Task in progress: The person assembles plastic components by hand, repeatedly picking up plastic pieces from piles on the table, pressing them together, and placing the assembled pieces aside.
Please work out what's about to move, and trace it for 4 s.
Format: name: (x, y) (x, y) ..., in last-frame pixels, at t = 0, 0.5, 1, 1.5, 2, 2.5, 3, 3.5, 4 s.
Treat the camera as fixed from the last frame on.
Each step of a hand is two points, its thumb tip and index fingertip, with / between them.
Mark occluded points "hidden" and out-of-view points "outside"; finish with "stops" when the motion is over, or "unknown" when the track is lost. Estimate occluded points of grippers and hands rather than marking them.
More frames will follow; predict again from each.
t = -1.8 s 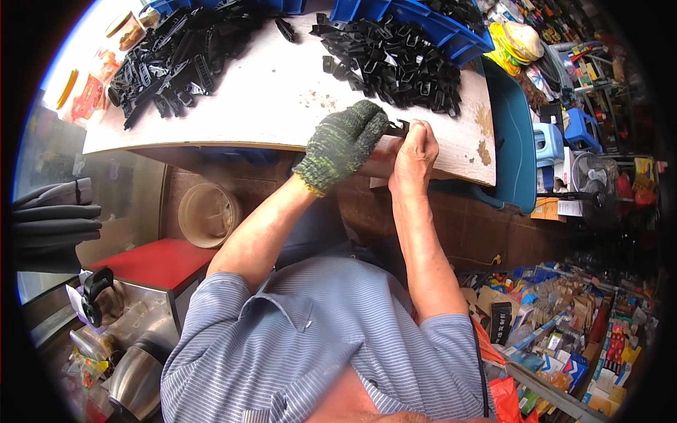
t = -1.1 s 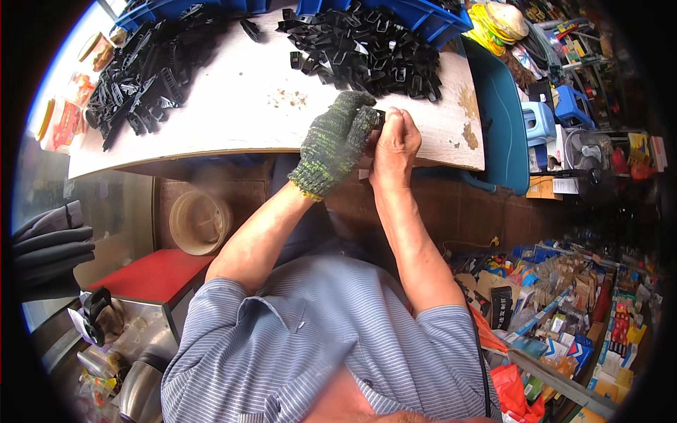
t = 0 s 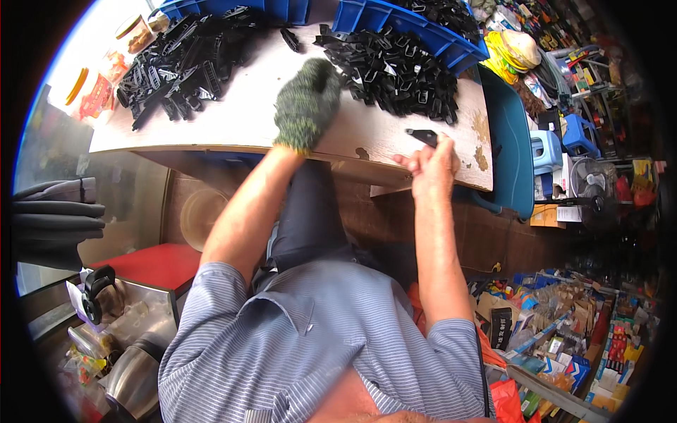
long black plastic piece: (420, 135) (497, 138) hidden hidden hidden hidden hidden hidden hidden
long black plastic piece: (291, 40) (291, 40) (291, 40) (291, 45) (291, 49) (299, 57) (302, 57) (396, 140) hidden
small black plastic clip: hidden hidden (394, 120) (398, 128) (399, 128) (398, 129) (401, 132) (404, 133) (403, 140)
left hand: (339, 74)/(330, 71) (330, 68)/(324, 57) (392, 129)/(393, 104) (319, 52)/(301, 34) (289, 55)/(278, 55) (295, 59)/(288, 57) (304, 65)/(290, 68) (389, 143)/(391, 132) (393, 148)/(397, 123)
right hand: (442, 133)/(427, 141) (503, 138)/(491, 141) (399, 117)/(388, 135) (409, 121)/(396, 138) (410, 121)/(397, 135) (411, 121)/(397, 140) (413, 125)/(398, 139) (414, 130)/(401, 137) (412, 135)/(407, 153)

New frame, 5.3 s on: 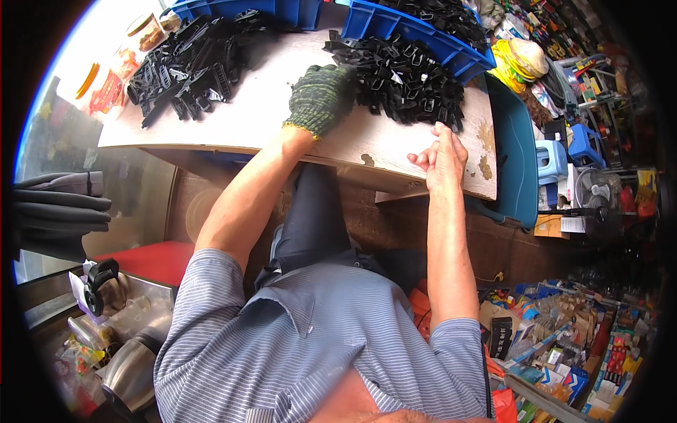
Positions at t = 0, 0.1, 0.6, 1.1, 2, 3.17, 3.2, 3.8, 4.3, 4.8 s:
long black plastic piece: hidden hidden hidden hidden hidden hidden hidden (344, 94) (389, 133) (388, 137)
left hand: (353, 84)/(354, 73) (352, 90)/(354, 81) (361, 91)/(363, 80) (362, 115)/(367, 97) (384, 121)/(387, 105) (284, 63)/(282, 55) (285, 64)/(283, 55) (335, 95)/(335, 89) (368, 137)/(379, 120) (371, 134)/(373, 114)
right hand: (438, 124)/(432, 132) (433, 122)/(427, 130) (415, 118)/(412, 125) (402, 117)/(402, 124) (402, 110)/(388, 129) (408, 122)/(400, 140) (408, 121)/(400, 140) (414, 120)/(400, 141) (409, 126)/(399, 141) (410, 128)/(400, 145)

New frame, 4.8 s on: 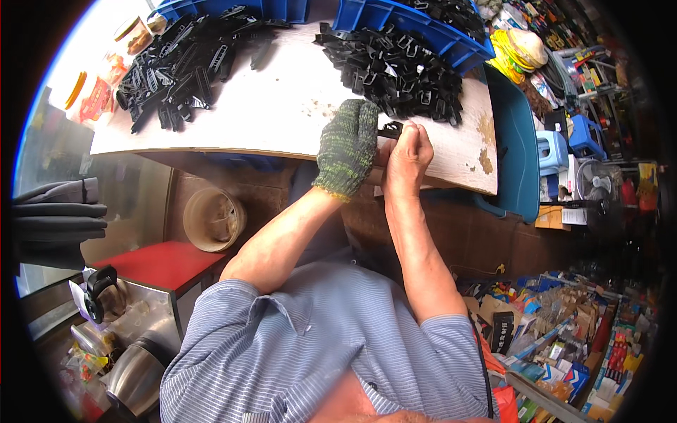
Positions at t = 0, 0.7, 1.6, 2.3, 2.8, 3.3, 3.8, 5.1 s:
long black plastic piece: (259, 55) (259, 55) (259, 55) (259, 55) (270, 53) (280, 51) (305, 72) (395, 141)
small black plastic clip: hidden hidden (460, 119) (410, 129) (412, 130) (407, 130) (404, 129) (406, 136)
left hand: (368, 130)/(369, 110) (385, 132)/(383, 117) (399, 130)/(391, 115) (407, 123)/(406, 126) (312, 54)/(290, 42) (277, 50)/(267, 53) (302, 76)/(296, 71) (383, 136)/(388, 128)
right hand: (408, 124)/(398, 141) (466, 129)/(452, 140) (459, 125)/(459, 126) (413, 129)/(407, 136) (422, 123)/(411, 146) (418, 124)/(407, 141) (418, 123)/(402, 139) (418, 131)/(406, 139)

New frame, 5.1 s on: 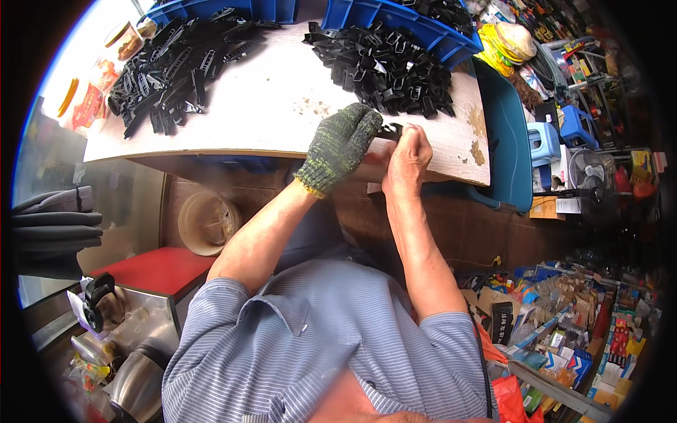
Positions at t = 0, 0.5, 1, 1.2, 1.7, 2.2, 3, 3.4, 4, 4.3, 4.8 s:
long black plastic piece: (386, 134) (387, 138) (455, 116) hidden hidden hidden hidden hidden hidden hidden hidden
small black plastic clip: (397, 130) (396, 133) (462, 122) hidden hidden hidden hidden hidden hidden hidden hidden
small black plastic clip: hidden hidden hidden hidden hidden hidden (427, 126) (431, 124) (401, 130) stops
left hand: (374, 130)/(378, 123) (370, 133)/(379, 115) (388, 126)/(386, 117) (392, 132)/(387, 119) (393, 140)/(389, 122) (395, 141)/(392, 123) (400, 144)/(394, 125) (404, 139)/(394, 121) (397, 160)/(385, 139) (323, 77)/(305, 58) (288, 64)/(278, 65)
right hand: (409, 124)/(397, 133) (406, 130)/(395, 138) (471, 125)/(458, 129) (482, 115)/(479, 122) (425, 101)/(430, 107) (432, 110)/(437, 119) (431, 118)/(431, 125) (435, 120)/(432, 126) (406, 122)/(399, 131) (408, 124)/(401, 139) (417, 123)/(405, 137)

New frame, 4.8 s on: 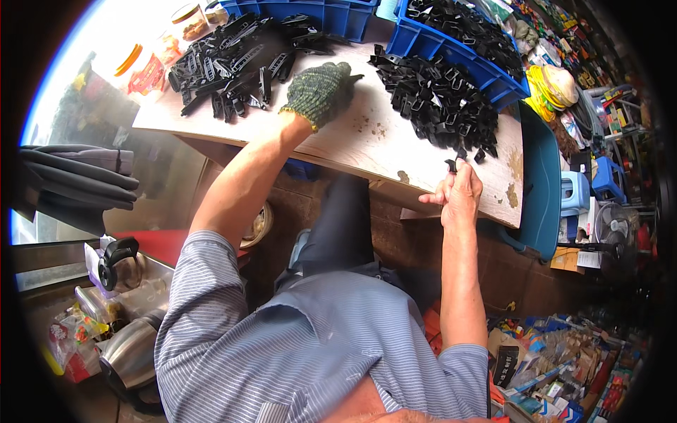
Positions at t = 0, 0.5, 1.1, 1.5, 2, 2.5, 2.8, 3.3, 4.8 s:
small black plastic clip: (451, 165) (456, 166) (452, 172) (477, 173) (505, 176) (524, 176) stops
long black plastic piece: (355, 78) (385, 124) (447, 174) (476, 172) (501, 170) (522, 169) stops
small black plastic clip: hidden hidden hidden hidden (477, 154) (477, 154) (477, 158) (475, 161) (439, 159)
long black plastic piece: hidden hidden hidden hidden hidden hidden hidden (352, 88) (377, 95)
left hand: (350, 81)/(341, 80) (377, 127)/(367, 122) (436, 172)/(434, 169) (441, 190)/(446, 175) (309, 81)/(296, 65) (322, 86)/(318, 65) (336, 103)/(339, 93) (386, 134)/(391, 113) (366, 103)/(363, 95)
right hand: (461, 158)/(449, 169) (467, 162)/(452, 171) (459, 171)/(443, 173) (463, 173)/(453, 180) (514, 174)/(502, 178) (502, 158)/(498, 168) (479, 152)/(481, 159) (478, 155)/(472, 168) (450, 154)/(436, 165)

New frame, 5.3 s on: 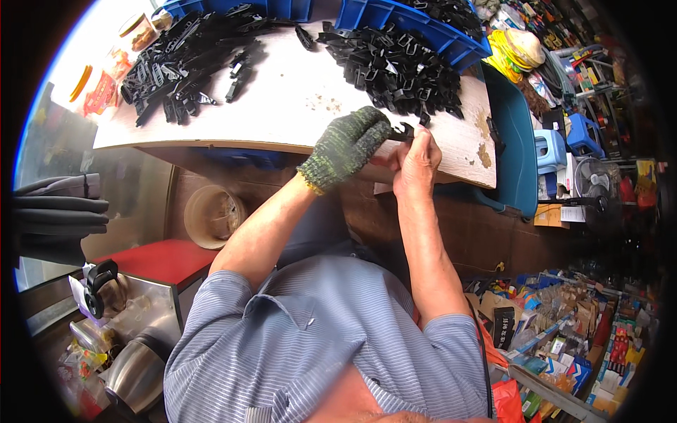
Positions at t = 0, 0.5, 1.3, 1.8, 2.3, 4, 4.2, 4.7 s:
small black plastic clip: (424, 118) (424, 118) (423, 120) (423, 137) (405, 141) (425, 135) (507, 140) hidden
long black plastic piece: (236, 89) (236, 89) (236, 89) (236, 89) (236, 89) (415, 132) (508, 130) hidden
left hand: (383, 136)/(385, 130) (401, 137)/(400, 120) (402, 141)/(399, 122) (414, 132)/(415, 119) (390, 122)/(381, 105) (402, 140)/(402, 122) (408, 147)/(406, 130) (407, 151)/(408, 133)
right hand: (419, 125)/(406, 132) (419, 132)/(409, 146) (424, 120)/(430, 131) (428, 127)/(420, 141) (412, 132)/(407, 147) (446, 131)/(433, 139) (515, 138)/(506, 141) (451, 111)/(458, 112)

